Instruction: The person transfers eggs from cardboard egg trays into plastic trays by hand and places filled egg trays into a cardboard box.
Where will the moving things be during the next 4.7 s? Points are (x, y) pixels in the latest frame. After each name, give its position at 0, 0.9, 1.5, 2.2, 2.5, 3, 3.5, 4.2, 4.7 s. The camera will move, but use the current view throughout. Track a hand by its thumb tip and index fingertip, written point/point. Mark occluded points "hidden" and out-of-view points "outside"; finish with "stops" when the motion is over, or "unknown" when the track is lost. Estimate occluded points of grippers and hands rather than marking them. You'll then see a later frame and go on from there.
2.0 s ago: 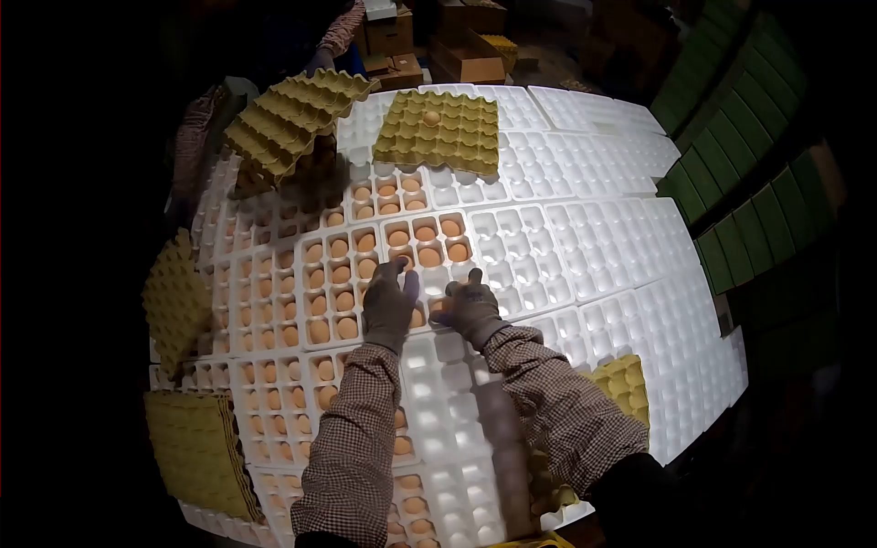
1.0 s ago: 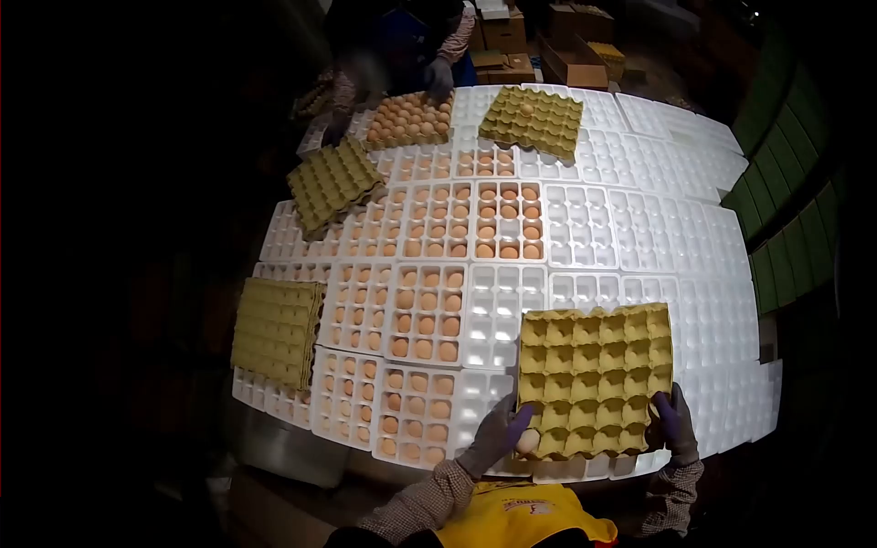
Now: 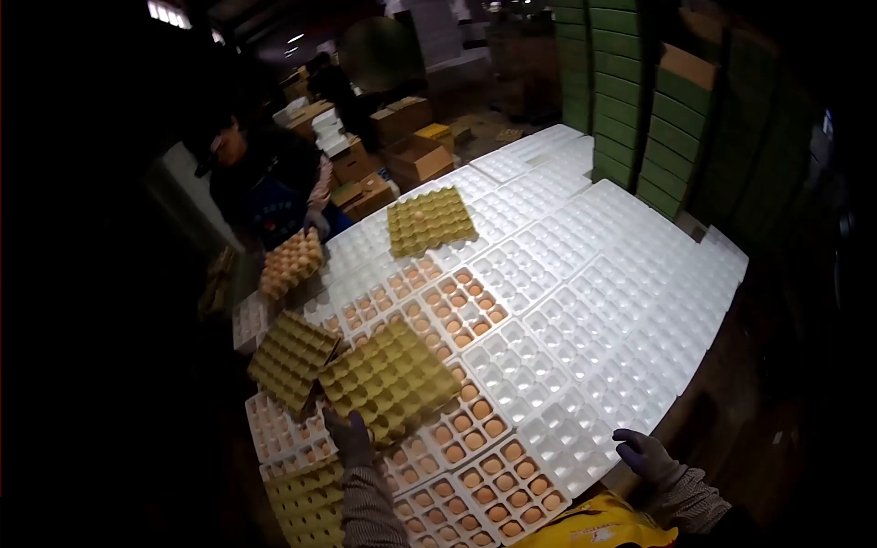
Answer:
yellow-green cardboard egg tray with one pale egg: (389, 381) hidden hidden hidden hidden hidden hidden hidden (425, 376)
yellow-green cardboard egg tray: hidden hidden (718, 512) (718, 512) (715, 508) (722, 510) (728, 502) hidden (764, 424)
left hand: (354, 416)/(335, 408) (700, 469)/(697, 444) unknown
right hand: (617, 451)/(616, 438) (721, 517)/(720, 508) unknown

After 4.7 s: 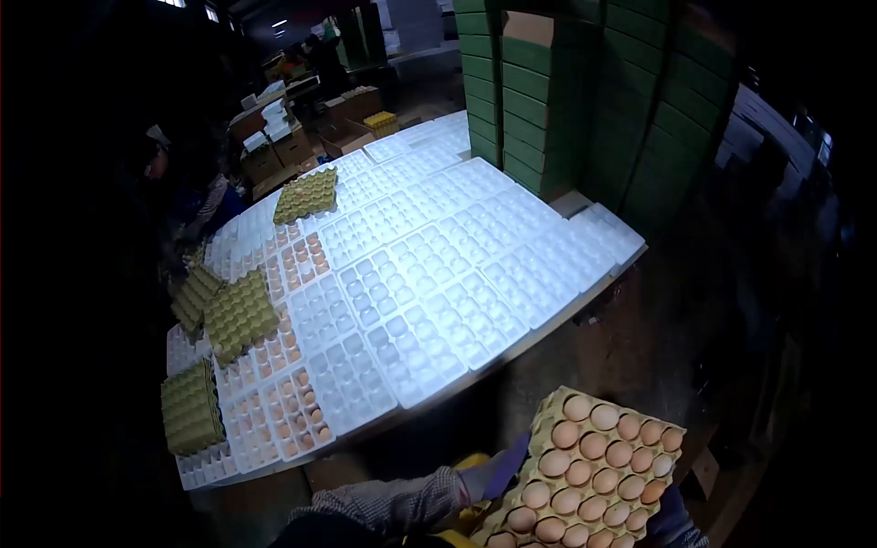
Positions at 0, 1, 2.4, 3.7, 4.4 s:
yellow-green cardboard egg tray: (589, 479) (474, 270) stops
yellow-green cardboard tray of brown eggs: (581, 488) (477, 288) hidden hidden hidden
handful of brown eggs: hidden hidden (451, 289) (398, 307) (334, 379)
handful of brown eggs: hidden hidden hidden (454, 250) (348, 366)
left hand: (537, 454)/(545, 439) (426, 285)/(422, 289) (452, 297)/(444, 283) (405, 310)/(394, 309) (337, 383)/(334, 373)
right hand: (645, 446)/(629, 438) (510, 253)/(513, 252) (489, 308)/(484, 301) (461, 270)/(455, 259) (355, 373)/(349, 370)

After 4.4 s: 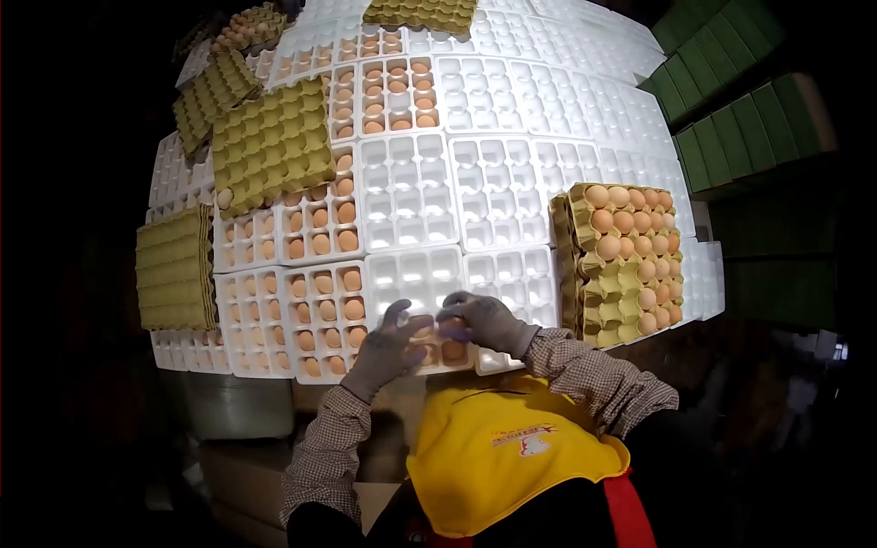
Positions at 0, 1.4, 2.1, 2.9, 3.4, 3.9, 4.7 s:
handful of brown eggs: (603, 233) (584, 193) (349, 323) hidden hidden hidden hidden
handful of brown eggs: (614, 201) (624, 186) (410, 265) hidden hidden hidden hidden
handful of brown eggs: hidden hidden hidden (659, 311) (650, 295) (642, 252) (399, 192)
handful of brown eggs: hidden hidden hidden (681, 293) (692, 290) (664, 259) (430, 188)
left hand: (422, 341)/(421, 322) (604, 212)/(593, 189) (361, 313)/(351, 303) (614, 335)/(620, 319) (659, 293)/(652, 278) (650, 276)/(648, 266) (409, 191)/(402, 173)
right hand: (451, 333)/(441, 320) (626, 204)/(624, 188) (410, 287)/(402, 273) (680, 321)/(684, 309) (694, 287)/(691, 285) (665, 280)/(668, 263) (419, 186)/(413, 173)

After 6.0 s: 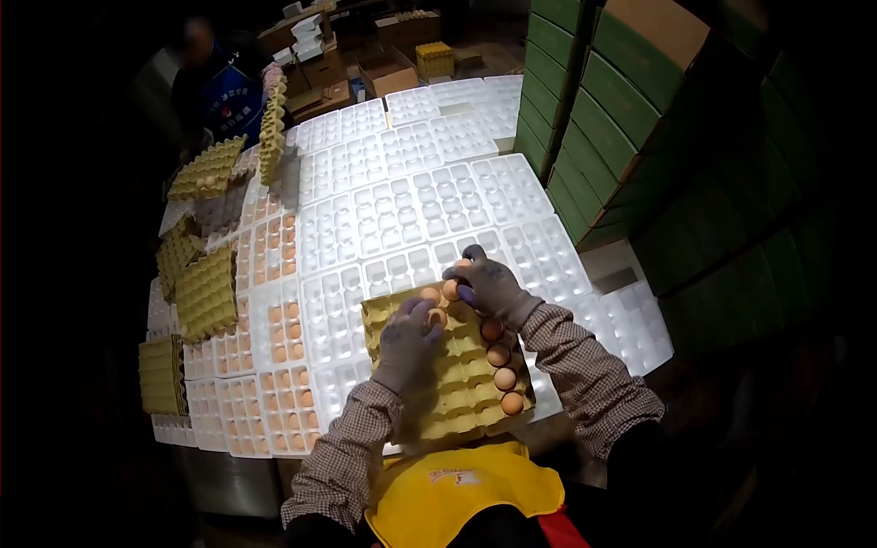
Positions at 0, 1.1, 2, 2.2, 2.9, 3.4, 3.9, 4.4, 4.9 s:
handful of brown eggs: (433, 306) (259, 287) (262, 297) hidden hidden hidden hidden hidden hidden
handful of brown eggs: (456, 279) (284, 277) (246, 290) hidden hidden hidden hidden hidden hidden
handful of brown eggs: hidden hidden (487, 328) (487, 328) (500, 341) (399, 311) (326, 286) (309, 295) (313, 298)
handful of brown eggs: hidden hidden (501, 387) (501, 387) (512, 379) (469, 329) (426, 277) (332, 283) (351, 286)
left hand: (442, 334)/(435, 314) (269, 290)/(260, 284) (267, 361)/(261, 349) (274, 331)/(275, 318) (492, 362)/(515, 351) (485, 295)/(486, 285) (327, 291)/(323, 275) (302, 299)/(301, 282) (347, 342)/(343, 328)
right hand: (456, 297)/(448, 285) (280, 279)/(297, 274) (290, 322)/(291, 305) (490, 365)/(524, 355) (515, 379)/(530, 378) (481, 311)/(496, 304) (406, 281)/(419, 273) (324, 280)/(319, 274) (510, 323)/(522, 319)

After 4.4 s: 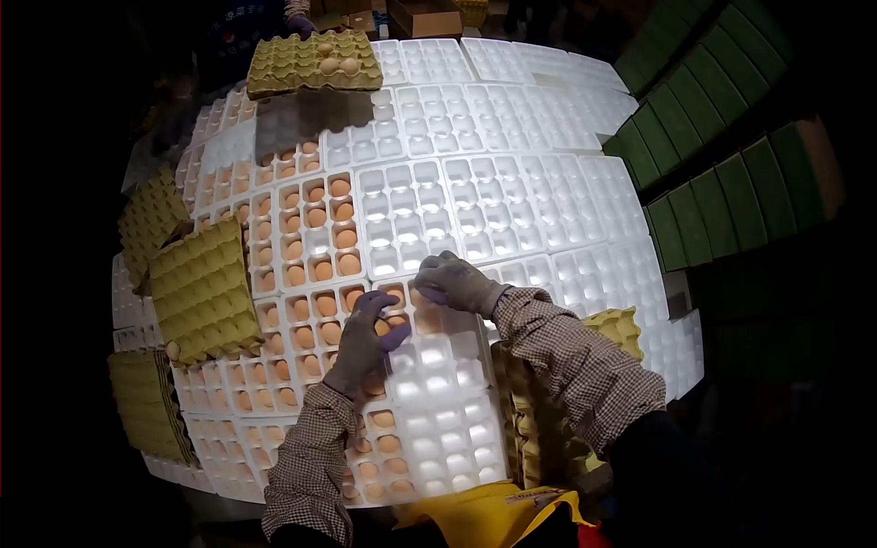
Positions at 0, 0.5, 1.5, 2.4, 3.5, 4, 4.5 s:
yellow-green cardboard egg tray: (575, 390) (575, 390) (244, 440) (245, 430) stops
handful of brown eggs: (428, 295) (452, 298) (452, 298) (452, 298) (452, 298) (452, 298) hidden
handful of brown eggs: hidden hidden (537, 466) (544, 456) (433, 388) (457, 409) hidden
handful of brown eggs: hidden hidden (564, 460) (566, 437) (453, 346) (497, 381) hidden
handful of brown eggs: hidden hidden hidden hidden hidden (556, 381) (591, 378)
left hand: (404, 329)/(399, 301) (501, 401)/(496, 383) (299, 484)/(277, 484) (538, 458)/(538, 441) (449, 372)/(446, 359) (536, 406)/(532, 388) (557, 413)/(559, 391)
right hand: (428, 296)/(415, 284) (656, 370)/(654, 360) (594, 458)/(603, 438) (556, 451)/(556, 440) (460, 334)/(451, 323) (555, 398)/(561, 382) (600, 397)/(592, 381)

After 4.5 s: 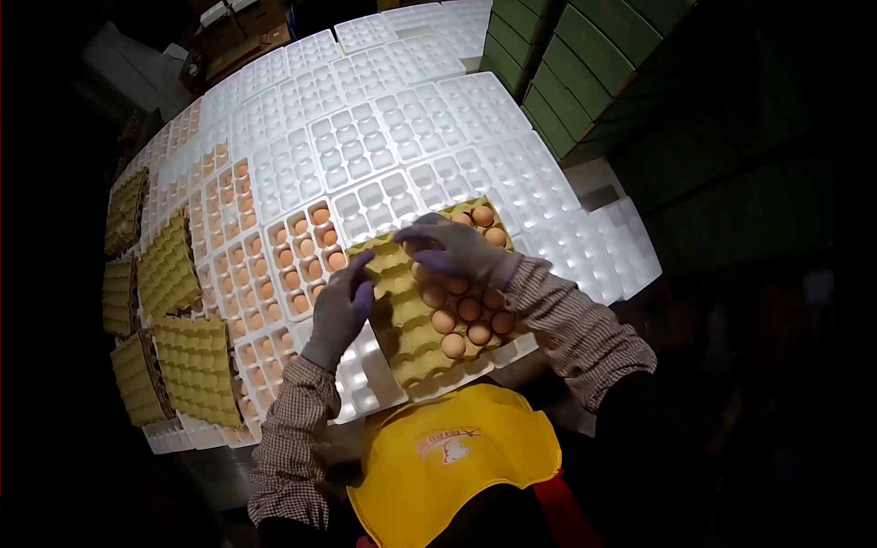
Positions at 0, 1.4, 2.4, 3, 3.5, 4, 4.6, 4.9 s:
handful of brown eggs: (418, 253) (359, 325) (359, 325) (359, 325) (359, 325) hidden hidden hidden
handful of brown eggs: hidden (403, 292) (427, 276) (332, 364) (298, 403) (304, 361) hidden hidden
handful of brown eggs: hidden (422, 282) (447, 252) (402, 376) (376, 374) (384, 379) (384, 379) hidden
left hand: (375, 288)/(378, 268) (359, 364)/(355, 350) (430, 293)/(419, 275) (350, 372)/(333, 361) (309, 393)/(299, 384) (310, 361)/(301, 349) (318, 347)/(311, 332) (420, 253)/(414, 220)
right hand: (419, 267)/(405, 252) (433, 314)/(431, 291) (449, 261)/(443, 249) (401, 402)/(398, 370) (359, 386)/(355, 379) (356, 348)/(345, 327) (396, 282)/(395, 252) (457, 229)/(448, 207)

